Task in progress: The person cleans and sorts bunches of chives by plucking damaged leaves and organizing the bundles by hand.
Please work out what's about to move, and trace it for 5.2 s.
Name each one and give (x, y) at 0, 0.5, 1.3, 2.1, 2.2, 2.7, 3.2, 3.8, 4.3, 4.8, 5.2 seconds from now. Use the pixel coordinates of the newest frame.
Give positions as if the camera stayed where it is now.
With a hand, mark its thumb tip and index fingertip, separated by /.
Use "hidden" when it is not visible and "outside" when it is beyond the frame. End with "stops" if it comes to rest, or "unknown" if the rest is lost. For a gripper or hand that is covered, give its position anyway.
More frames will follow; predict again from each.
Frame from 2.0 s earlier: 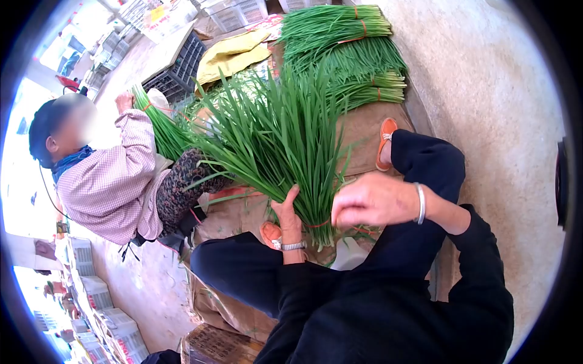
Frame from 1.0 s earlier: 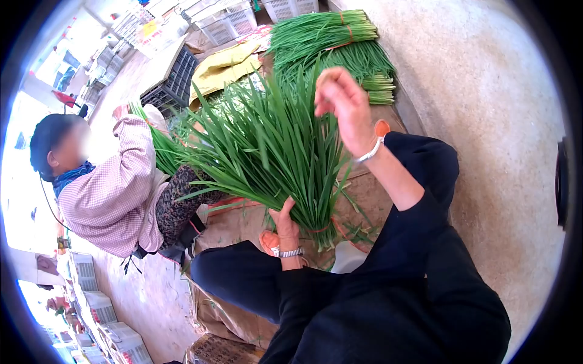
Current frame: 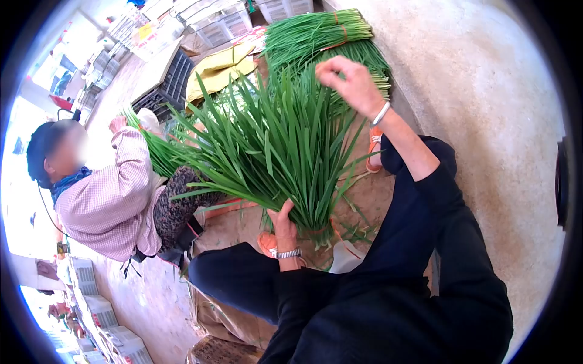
chive bundle tied with red band: (282, 159) (276, 168) (344, 166) (285, 158) (280, 158) (285, 162) (291, 160) (312, 161) (304, 174) (338, 170) (324, 207)
left hand: (290, 199)/(279, 187) (283, 193)/(274, 185) (279, 182)/(289, 182) (290, 178)/(283, 167) (288, 180)/(281, 170) (275, 183)/(275, 173) (279, 181)/(283, 172) (304, 191)/(307, 177) (309, 186)/(307, 177) (337, 203)/(317, 182) (323, 221)/(315, 200)
right hand: (318, 81)/(318, 78) (362, 149)/(366, 131) (346, 173)/(326, 179) (295, 168)/(306, 144) (283, 167)/(299, 129) (292, 157)/(304, 133) (308, 146)/(311, 136) (318, 113)/(310, 119) (334, 186)/(338, 183) (342, 185)/(345, 193) (326, 213)/(313, 182)

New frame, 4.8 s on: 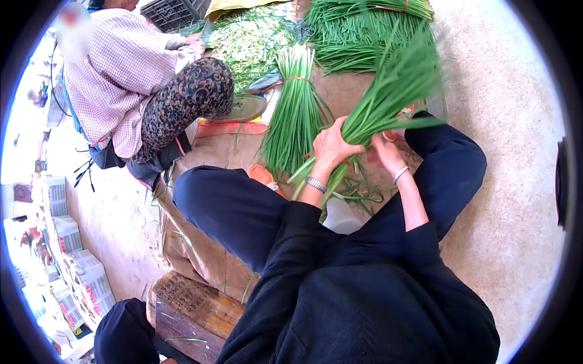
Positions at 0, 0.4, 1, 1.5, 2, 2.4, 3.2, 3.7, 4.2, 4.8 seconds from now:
chive bundle tied with red band: (372, 116) (346, 149) (333, 114) (329, 110) (327, 107) (324, 114) (326, 113) (329, 117) (336, 118) (345, 121)
left hand: (363, 149)/(346, 120) (339, 165)/(337, 139) (345, 82)/(309, 28) (342, 113)/(315, 85) (325, 104)/(303, 82) (322, 93)/(318, 76) (342, 105)/(317, 82) (346, 113)/(316, 85) (348, 117)/(313, 90) (358, 121)/(324, 91)
right hand: (370, 133)/(366, 144) (347, 156)/(345, 116) (348, 125)/(352, 100) (348, 116)/(341, 101) (348, 116)/(336, 108) (357, 94)/(357, 75) (338, 51)/(343, 42) (348, 56)/(352, 55) outside (347, 59)/(350, 44)

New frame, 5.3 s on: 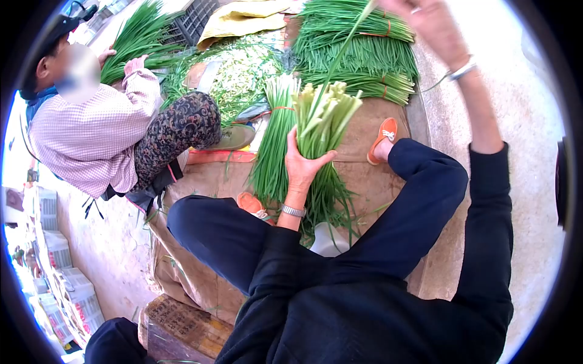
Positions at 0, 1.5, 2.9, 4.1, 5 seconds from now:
chive bundle tied with red band: (322, 155) (298, 157) (284, 142) (270, 146) (270, 146)
left hand: (334, 153)/(300, 125) (276, 136)/(287, 120) (295, 153)/(261, 137) (334, 123)/(336, 131) (333, 127)/(333, 135)
right hand: outside/(379, 1) (307, 171)/(316, 134) (333, 94)/(334, 89) (391, 42)/(392, 23) (376, 30)/(370, 15)

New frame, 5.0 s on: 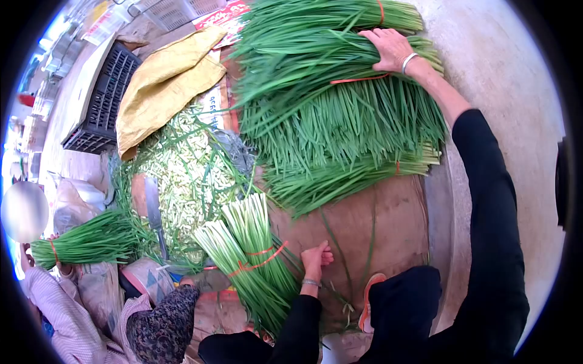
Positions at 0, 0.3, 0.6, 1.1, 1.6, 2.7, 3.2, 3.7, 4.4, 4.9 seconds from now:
chive bundle tied with red band: (335, 60) (321, 138) (329, 247) outside outside outside outside outside outside outside
left hand: (326, 242)/(328, 249) (325, 241)/(328, 247) (312, 265)/(319, 240) outside/(308, 361) outside outside outside outside outside outside
right hand: (377, 62)/(362, 32) (337, 140)/(340, 117) (344, 243)/(343, 204) outside/(330, 352) outside outside outside (360, 344)/(364, 339) outside outside

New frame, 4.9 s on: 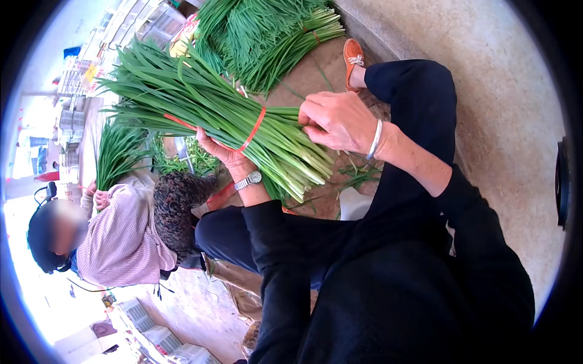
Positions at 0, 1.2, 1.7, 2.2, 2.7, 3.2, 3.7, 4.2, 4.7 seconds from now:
chive bundle tied with red band: (219, 111) (212, 126) (213, 131) (213, 128) (211, 126) (202, 136) (205, 134) (208, 131) (204, 135)
left hand: (198, 127)/(211, 95) (191, 143)/(203, 108) (192, 146)/(202, 112) (194, 146)/(206, 110) (195, 137)/(204, 108) (181, 162)/(188, 121) (184, 158)/(192, 119) (187, 150)/(196, 114) (184, 151)/(192, 118)
right hand: (310, 127)/(312, 122) (287, 129)/(285, 122) (340, 137)/(346, 130) (279, 126)/(276, 117) (298, 127)/(302, 122) (338, 112)/(345, 110) (304, 126)/(308, 118) (311, 122)/(312, 117) (371, 133)/(371, 127)

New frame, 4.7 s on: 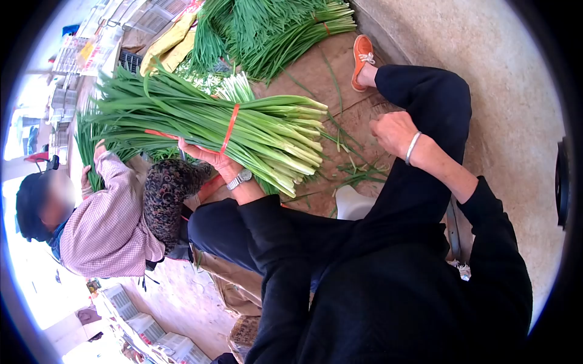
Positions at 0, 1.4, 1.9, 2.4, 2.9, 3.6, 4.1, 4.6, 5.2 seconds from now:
chive bundle tied with red band: (205, 121) (213, 120) (219, 92) (240, 84) (239, 98) (246, 92) (240, 108) stops
left hand: (181, 138)/(192, 101) (190, 138)/(201, 101) (236, 113)/(240, 90) (240, 129)/(246, 114) (245, 142)/(248, 127) (262, 133)/(255, 121) (258, 144)/(254, 125) stops
right hand: (380, 135)/(380, 129) (384, 142)/(385, 136) (269, 114)/(270, 54) (262, 80)/(269, 52) (263, 99)/(271, 59) (238, 129)/(225, 101) (258, 113)/(253, 105) (271, 105)/(267, 102) (248, 114)/(255, 104)

